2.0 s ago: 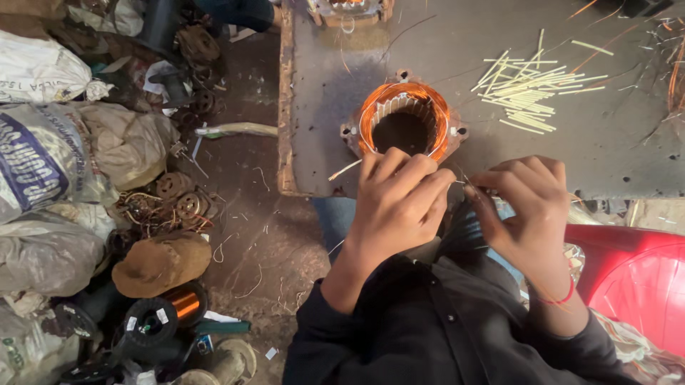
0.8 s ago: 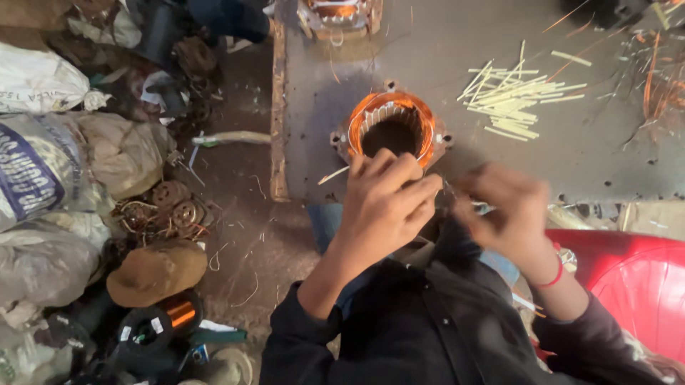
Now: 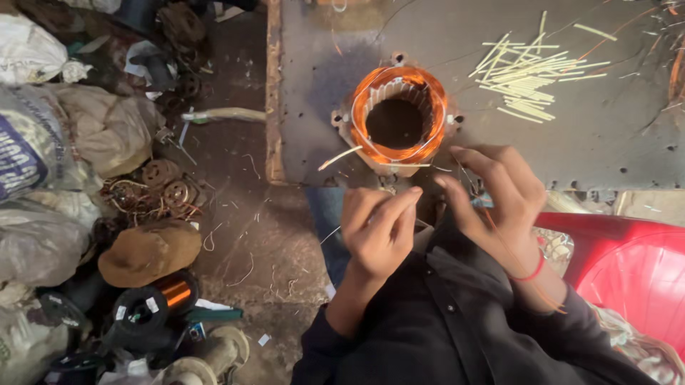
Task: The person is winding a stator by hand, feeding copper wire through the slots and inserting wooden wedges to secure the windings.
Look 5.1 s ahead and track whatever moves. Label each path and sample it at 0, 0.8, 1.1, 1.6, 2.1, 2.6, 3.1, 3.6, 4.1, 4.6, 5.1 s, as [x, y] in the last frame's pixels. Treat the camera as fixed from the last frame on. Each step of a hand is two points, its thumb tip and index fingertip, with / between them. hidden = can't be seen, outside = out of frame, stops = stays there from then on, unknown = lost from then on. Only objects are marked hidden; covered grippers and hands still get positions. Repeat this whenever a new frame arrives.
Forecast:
stator with copper windings: [397, 118] [397, 118] [397, 118] [397, 120] [383, 119] stops
thin pale yellow sleeve: hidden hidden hidden [479, 121] [509, 183] [583, 224] [527, 243] [514, 228] [518, 232] [520, 237] [502, 233]
left hand: [412, 195]/[416, 187] [404, 227]/[408, 225] [400, 221]/[396, 217] [403, 227]/[394, 190] [427, 189]/[418, 174] [525, 276]/[533, 281] [448, 233]/[440, 223] [451, 240]/[448, 233] [450, 236]/[447, 228] [452, 240]/[448, 232] [455, 240]/[449, 234]
right hand: [453, 185]/[466, 165] [521, 127]/[524, 128] [521, 125]/[531, 127] [475, 135]/[480, 141] [504, 195]/[523, 193] [580, 230]/[584, 229] [531, 249]/[532, 243] [527, 230]/[516, 233] [528, 239]/[521, 236] [525, 243]/[524, 235] [508, 237]/[505, 233]

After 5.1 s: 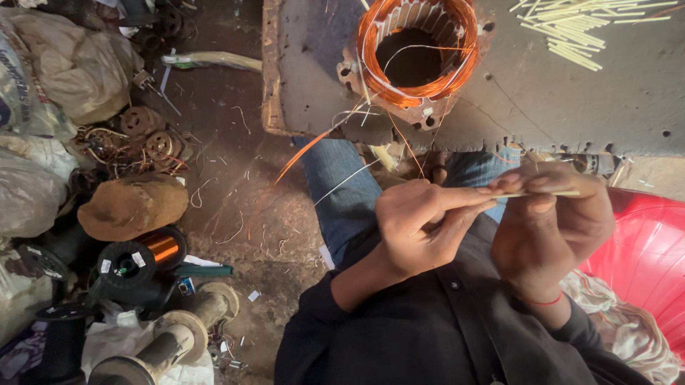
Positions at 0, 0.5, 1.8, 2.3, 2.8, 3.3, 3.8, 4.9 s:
thin pale yellow sleeve: [538, 194] [556, 198] [640, 276] [620, 253] [571, 242] [572, 199] [563, 206] outside
left hand: [487, 199]/[483, 191] [481, 210]/[483, 181] [562, 276]/[578, 267] [532, 249]/[548, 231] [522, 241]/[531, 216] [492, 214]/[500, 204] [472, 229]/[504, 181] [471, 191]/[468, 179]
right hand: [547, 198]/[540, 194] [577, 210]/[557, 202] [628, 266]/[618, 260] [611, 257]/[603, 246] [549, 215]/[561, 210] [586, 202]/[559, 205] [573, 214]/[558, 207] [594, 104]/[598, 101]

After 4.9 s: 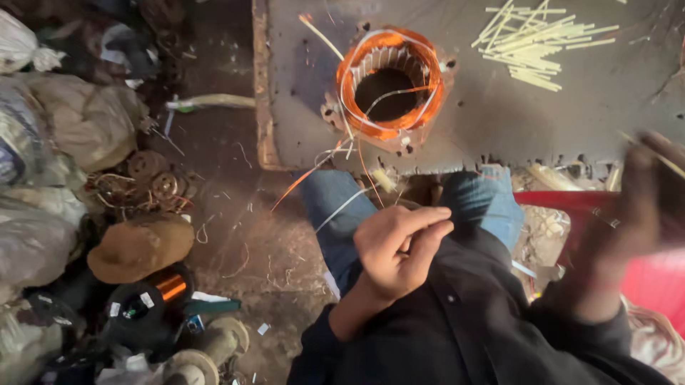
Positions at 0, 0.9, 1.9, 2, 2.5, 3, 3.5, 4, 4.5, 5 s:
thin pale yellow sleeve: [655, 156] [501, 182] [485, 208] [480, 211] [510, 243] [542, 277] [565, 294] [544, 278] [523, 258] [518, 266]
left hand: [448, 217]/[441, 207] [460, 219]/[458, 206] [434, 210]/[442, 202] [432, 204]/[442, 189] [317, 216]/[312, 204] [489, 295]/[491, 288] [491, 295]/[486, 286] [486, 272]/[474, 266] [471, 265]/[456, 244] [462, 254]/[451, 244]
right hand: [559, 125]/[562, 122] [504, 194]/[485, 189] [509, 228]/[496, 221] [508, 228]/[495, 225] [678, 232]/[669, 229] [554, 278]/[575, 260] [605, 315]/[578, 279] [567, 298]/[559, 266] [529, 277]/[516, 245] [527, 277]/[515, 247]

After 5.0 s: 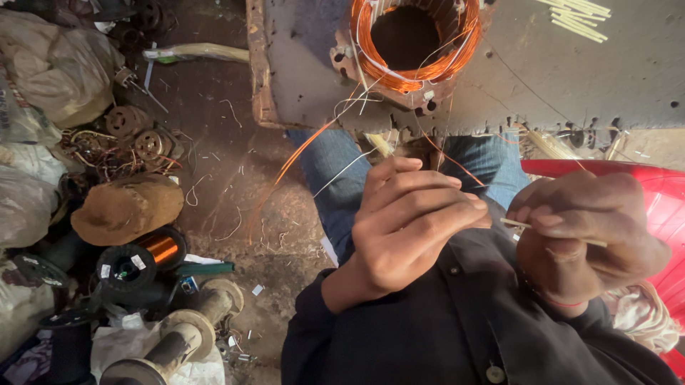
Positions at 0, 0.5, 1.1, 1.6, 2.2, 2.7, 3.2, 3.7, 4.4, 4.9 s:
thin pale yellow sleeve: [553, 232] [526, 220] [498, 211] [491, 210] [480, 193] [468, 191] [475, 195] [471, 193] [472, 174] [429, 111]
left hand: [486, 219]/[479, 208] [498, 214]/[486, 183] [472, 203]/[471, 195] [466, 196]/[462, 192] [451, 183]/[453, 182] [431, 176]/[442, 175] [439, 180]/[445, 180] [497, 214]/[511, 207] [477, 241]/[479, 249] [388, 229]/[381, 233]
right hand: [565, 244]/[548, 212] [517, 219]/[514, 197] [510, 213]/[506, 195] [498, 206]/[513, 190] [531, 195]/[539, 179] [625, 181]/[618, 183] [571, 210]/[569, 193] [529, 291]/[543, 281] [479, 166]/[466, 192] [408, 133]/[463, 109]

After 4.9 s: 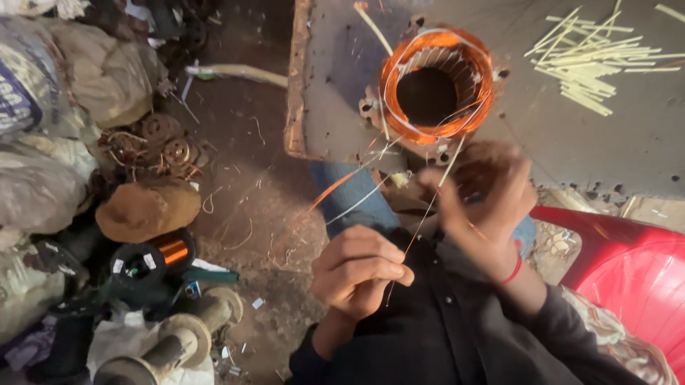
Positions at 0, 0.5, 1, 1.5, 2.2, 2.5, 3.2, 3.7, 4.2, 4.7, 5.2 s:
stator with copper windings: [433, 89] [467, 69] [464, 67] [464, 67] [464, 67] [464, 67] [464, 67] [467, 63] [464, 66] stops
thin pale yellow sleeve: [452, 161] [511, 103] stops
left hand: [400, 260]/[393, 264] [485, 225]/[484, 223] [445, 212]/[448, 212] [408, 177]/[404, 178] [428, 193]/[419, 196] [440, 203]/[432, 204] [489, 201]/[473, 182] [425, 98]/[377, 38] [437, 96]/[380, 49] [433, 100]/[379, 52] [435, 101]/[379, 52]
right hand: [428, 172]/[482, 157] [535, 121]/[560, 135] [459, 161]/[471, 162] [503, 151]/[515, 150] [485, 144]/[496, 146] [493, 138]/[503, 141] [489, 136]/[509, 134] [480, 132]/[496, 137] [510, 150]/[502, 161] [499, 128]/[509, 133] [523, 188]/[527, 184]

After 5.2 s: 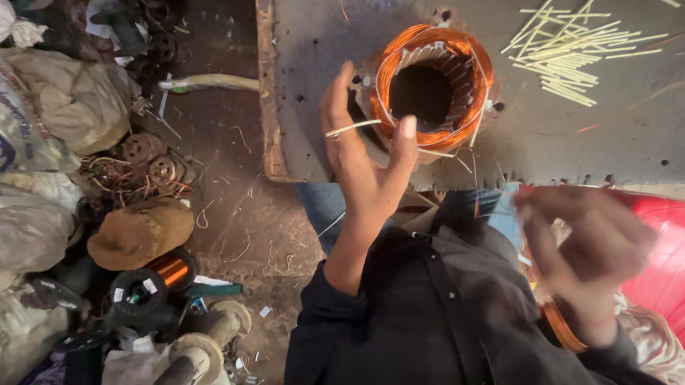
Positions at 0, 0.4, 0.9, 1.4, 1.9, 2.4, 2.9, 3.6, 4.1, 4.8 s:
right hand: [503, 201]/[507, 197] [481, 153]/[485, 159] [478, 163]/[491, 161] [486, 171]/[493, 157] [491, 167]/[506, 160] [493, 174]/[501, 157] [476, 175]/[483, 171] [489, 168]/[492, 167] [487, 145]/[475, 177] [495, 159]/[482, 185]

